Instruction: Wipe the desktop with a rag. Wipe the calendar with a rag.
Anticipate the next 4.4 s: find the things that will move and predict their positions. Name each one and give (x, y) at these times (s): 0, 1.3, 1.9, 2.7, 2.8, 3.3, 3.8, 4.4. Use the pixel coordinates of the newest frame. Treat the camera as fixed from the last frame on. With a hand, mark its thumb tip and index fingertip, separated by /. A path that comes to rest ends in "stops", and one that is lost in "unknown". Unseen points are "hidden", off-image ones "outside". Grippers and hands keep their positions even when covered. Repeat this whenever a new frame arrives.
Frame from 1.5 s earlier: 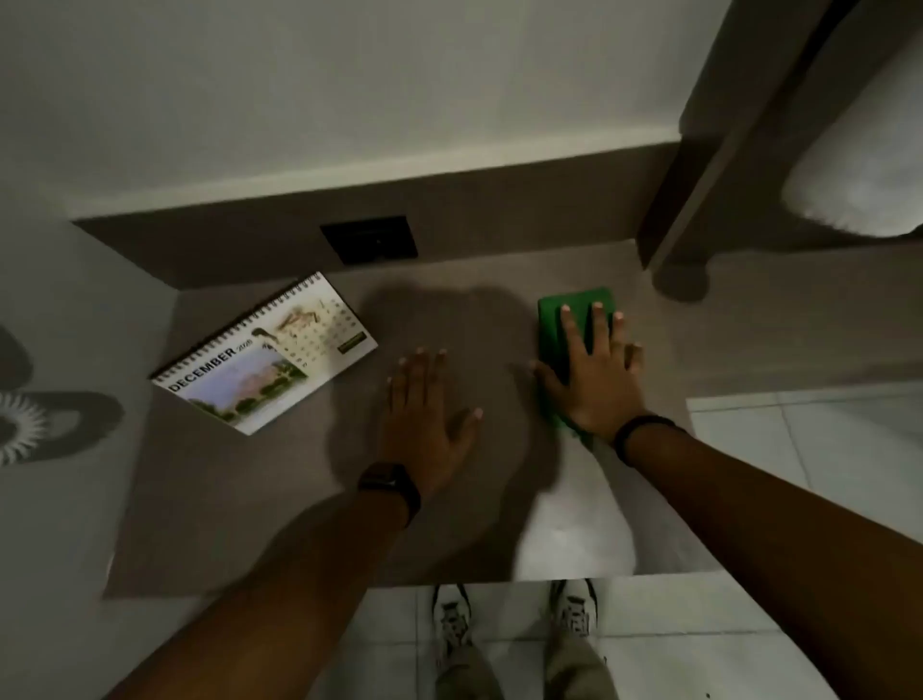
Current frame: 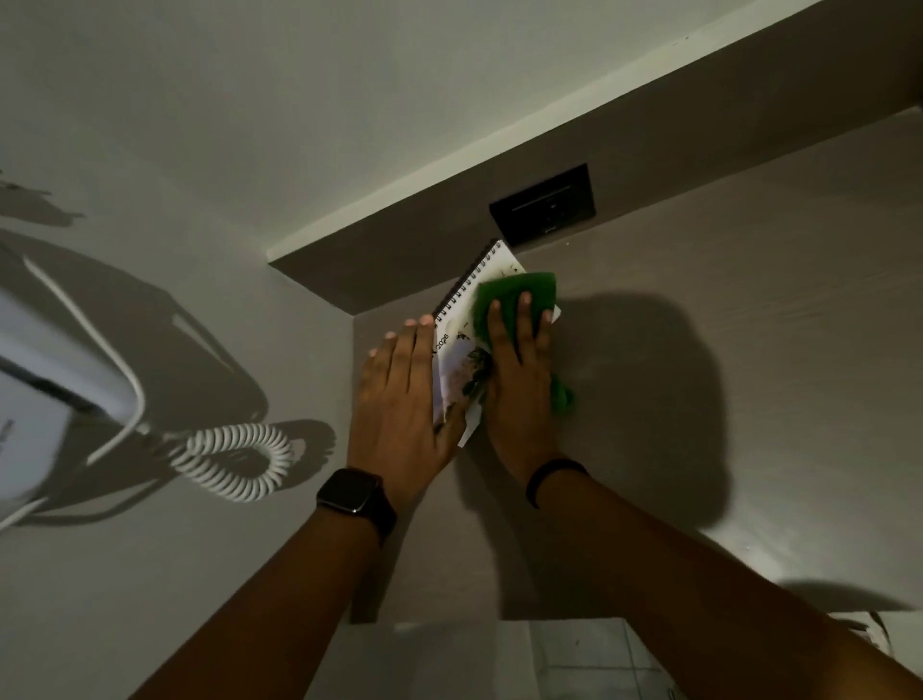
green rag: (519, 325) (519, 309) (521, 322) (514, 316) (522, 299) (768, 281) outside (910, 247)
left hand: (467, 394)/(423, 326) (469, 396)/(431, 324) (450, 408)/(425, 332) (445, 420)/(423, 336) (444, 419)/(421, 334) (560, 384)/(534, 294) (709, 342)/(650, 295) (531, 396)/(446, 427)
right hand: (471, 368)/(501, 306) (487, 360)/(490, 292) (500, 369)/(500, 302) (484, 369)/(490, 293) (491, 347)/(497, 270) (772, 284)/(784, 201) (801, 256)/(812, 210) (588, 306)/(569, 272)

